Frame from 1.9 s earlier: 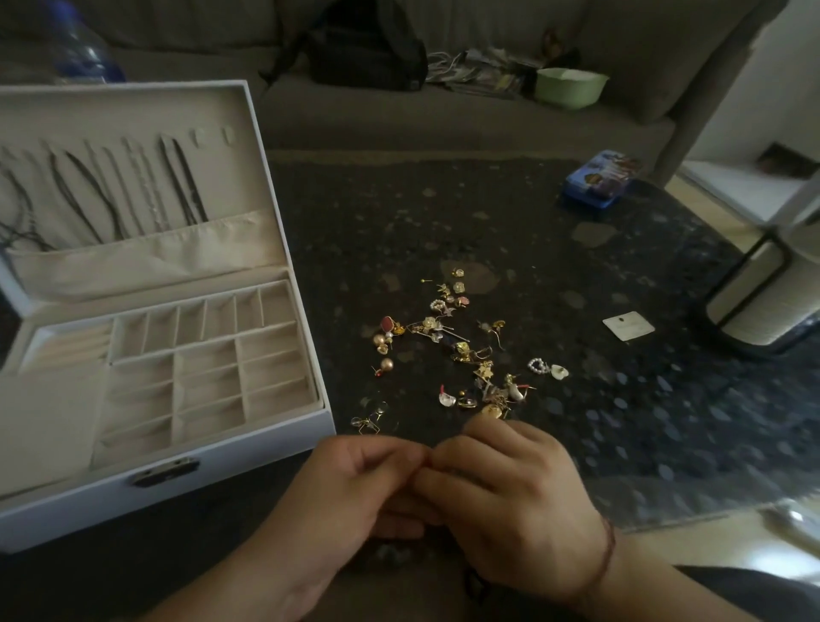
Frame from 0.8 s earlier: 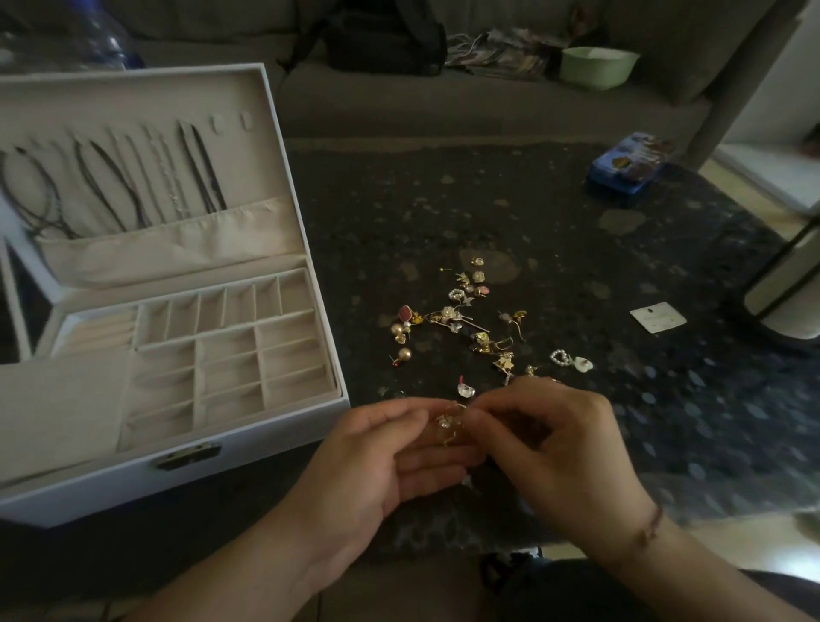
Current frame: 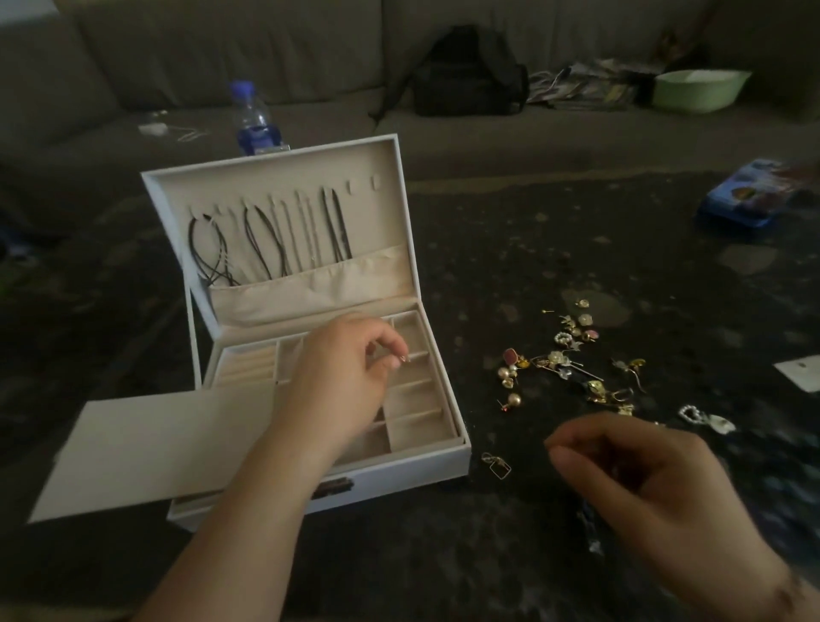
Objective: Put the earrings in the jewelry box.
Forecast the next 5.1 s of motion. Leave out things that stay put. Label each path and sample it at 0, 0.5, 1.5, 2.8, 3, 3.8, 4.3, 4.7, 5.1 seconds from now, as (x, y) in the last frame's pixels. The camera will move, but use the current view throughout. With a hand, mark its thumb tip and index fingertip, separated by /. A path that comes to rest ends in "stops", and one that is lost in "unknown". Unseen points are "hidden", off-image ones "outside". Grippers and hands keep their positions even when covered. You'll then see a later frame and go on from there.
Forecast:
dark blue dangle earring: hidden hidden hidden (541, 517) (515, 513) (475, 470) (359, 354) (362, 378) (359, 384)
dark blue dangle earring: hidden hidden hidden (583, 376) (591, 356) (477, 470) (362, 356) (366, 380) (362, 384)
left hand: (403, 355)/(416, 351) (411, 364)/(419, 358) (579, 565)/(558, 550) (567, 539)/(583, 557) (537, 535)/(551, 557) (469, 477)/(492, 495) (343, 357)/(352, 359) (350, 371)/(358, 369) (324, 374)/(347, 371)
right hand: (553, 467)/(537, 436) (554, 459)/(539, 454) (577, 539)/(551, 521) (575, 372)/(571, 364) (588, 355)/(590, 359) (473, 482)/(448, 408) (488, 436)/(466, 395) (504, 427)/(481, 386) (553, 375)/(532, 351)

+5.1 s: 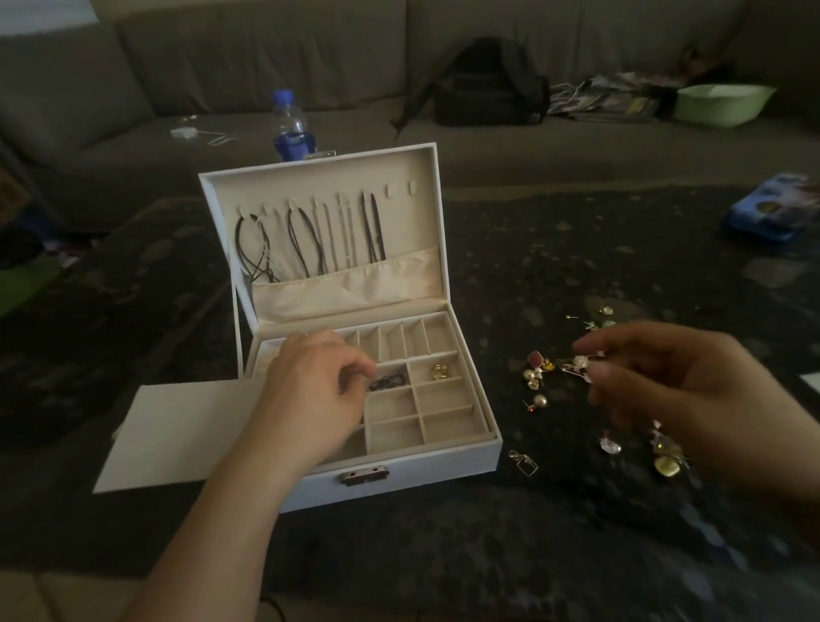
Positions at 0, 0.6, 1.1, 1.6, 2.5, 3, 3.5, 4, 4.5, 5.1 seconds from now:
long silver bar earring: hidden (603, 372) (553, 383) (483, 397) (475, 386) (454, 392) (338, 400) (342, 425) stops
long silver bar earring: (583, 374) (583, 374) (583, 374) (572, 363) (550, 341) (464, 399) (338, 400) (344, 426) stops
left hand: (361, 368)/(383, 366) (378, 381)/(395, 369) (434, 373)/(435, 355) (467, 389)/(479, 378) (460, 378)/(478, 377) (451, 397)/(465, 378) (361, 409)/(370, 398) (328, 416)/(350, 410) (526, 475)/(541, 458) (493, 500)/(516, 460)
right hand: (591, 373)/(569, 350) (603, 368)/(599, 364) (642, 359)/(651, 339) (520, 395)/(501, 389) (562, 351)/(554, 347) (482, 405)/(479, 378) (498, 402)/(486, 373) (522, 378)/(514, 359) (634, 355)/(608, 340) (692, 356)/(682, 343)

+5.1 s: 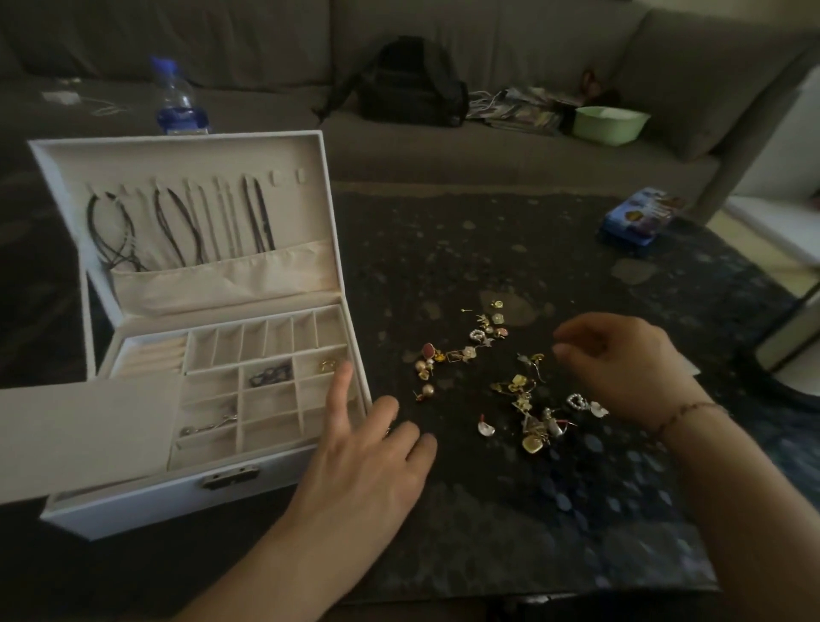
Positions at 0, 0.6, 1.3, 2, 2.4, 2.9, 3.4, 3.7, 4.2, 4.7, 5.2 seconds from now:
gold hook earring with pale bead: (530, 363) (530, 363) (530, 363) hidden hidden (483, 434) (476, 459) (487, 459) (485, 472) (474, 472) (467, 466)
left hand: (378, 490)/(401, 448) (387, 496)/(412, 470) (472, 481)/(478, 469) (480, 474)/(498, 465) (471, 395)/(491, 395) (484, 424)/(502, 454) (461, 419)/(504, 432) (453, 391)/(512, 418) (472, 409)/(512, 433) (479, 425)/(516, 439) (455, 410)/(511, 437)
right hand: (555, 344)/(548, 332) (598, 365)/(588, 350) (529, 365)/(534, 369) (540, 369)/(543, 364) (475, 394)/(457, 390) (455, 370)/(449, 329) (475, 377)/(461, 338) (441, 392)/(412, 353) (448, 394)/(421, 347) (539, 371)/(530, 334) (475, 378)/(460, 350)

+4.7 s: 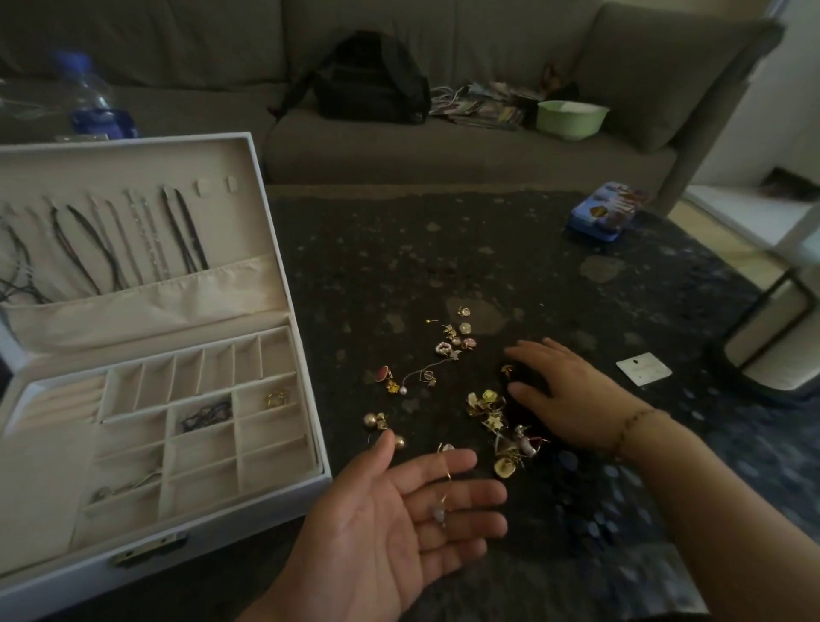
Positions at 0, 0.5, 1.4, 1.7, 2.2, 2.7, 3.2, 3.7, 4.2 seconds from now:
gold hook earring with pale bead: (442, 503) (437, 496) (435, 503) (435, 506) (433, 501) (429, 489) (424, 486) (430, 482) (372, 470)
gold hook earring with pale bead: hidden hidden hidden hidden hidden hidden (545, 439) (456, 414) (378, 443)
left hand: (431, 479)/(483, 472) (408, 454)/(478, 469) (427, 466)/(474, 468) (422, 463)/(474, 470) (415, 450)/(475, 466) (404, 439)/(467, 449) (392, 429)/(459, 444) (375, 404)/(456, 449) (350, 423)/(406, 433)
right hand: (507, 384)/(497, 344) (439, 397)/(423, 366) (513, 449)/(498, 357) (528, 438)/(509, 370) (516, 416)/(485, 378) (525, 490)/(476, 439) (544, 454)/(549, 449) (475, 427)/(476, 431) (358, 453)/(378, 446)

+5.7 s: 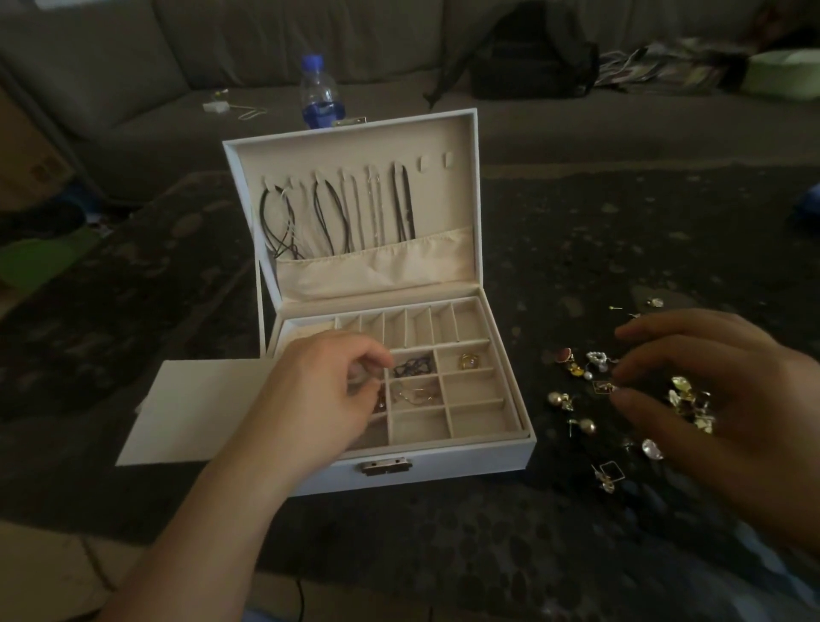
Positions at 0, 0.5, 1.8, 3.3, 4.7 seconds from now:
ornate gold dangle earring: hidden hidden (774, 476) (745, 446) hidden
ornate gold dangle earring: hidden hidden (730, 406) hidden (689, 414)
gold open square earring: (609, 475) (609, 475) (614, 531) hidden (607, 480)
left hand: (382, 378)/(404, 360) (420, 374)/(441, 372) (655, 525)/(684, 568) (677, 504)/(676, 507) (707, 550)/(724, 572)
right hand: (621, 397)/(605, 379) (634, 467)/(608, 449) (794, 403)/(788, 394) (718, 447)/(723, 442) (686, 410)/(692, 415)

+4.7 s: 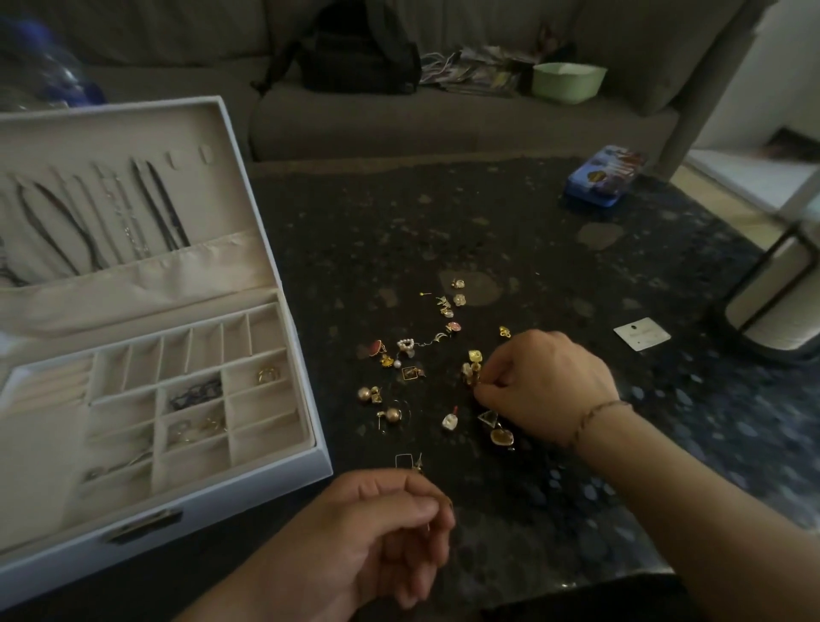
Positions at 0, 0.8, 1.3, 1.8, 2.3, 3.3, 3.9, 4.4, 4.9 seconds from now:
ornate gold dangle earring: hidden (435, 515) (425, 464) (402, 447) (241, 384) (251, 413) stops
ornate gold dangle earring: (477, 382) (497, 381) (472, 406) (435, 444) (252, 383) (272, 404) stops
gold open square earring: (407, 463) (407, 463) (407, 463) (407, 463) (407, 463) hidden (396, 480) (398, 483) (391, 492)
gold open square earring: (411, 375) (411, 375) (411, 375) (411, 375) (411, 375) (411, 375) (411, 375) (421, 377) (347, 501)
left hand: (453, 515)/(466, 531) (438, 514)/(464, 510) (384, 424)/(456, 453) (366, 416)/(444, 434) (257, 389)/(277, 373) (376, 469)/(394, 467) (346, 410)/(432, 458) (320, 418)/(416, 462) (350, 445)/(413, 469)
right hand: (472, 379)/(478, 383) (492, 355)/(492, 352) (472, 356)/(477, 363) (402, 410)/(397, 408) (397, 403)/(375, 370) (388, 466)/(374, 446) (394, 410)/(401, 409) (411, 361)/(412, 366) (346, 521)/(351, 512)

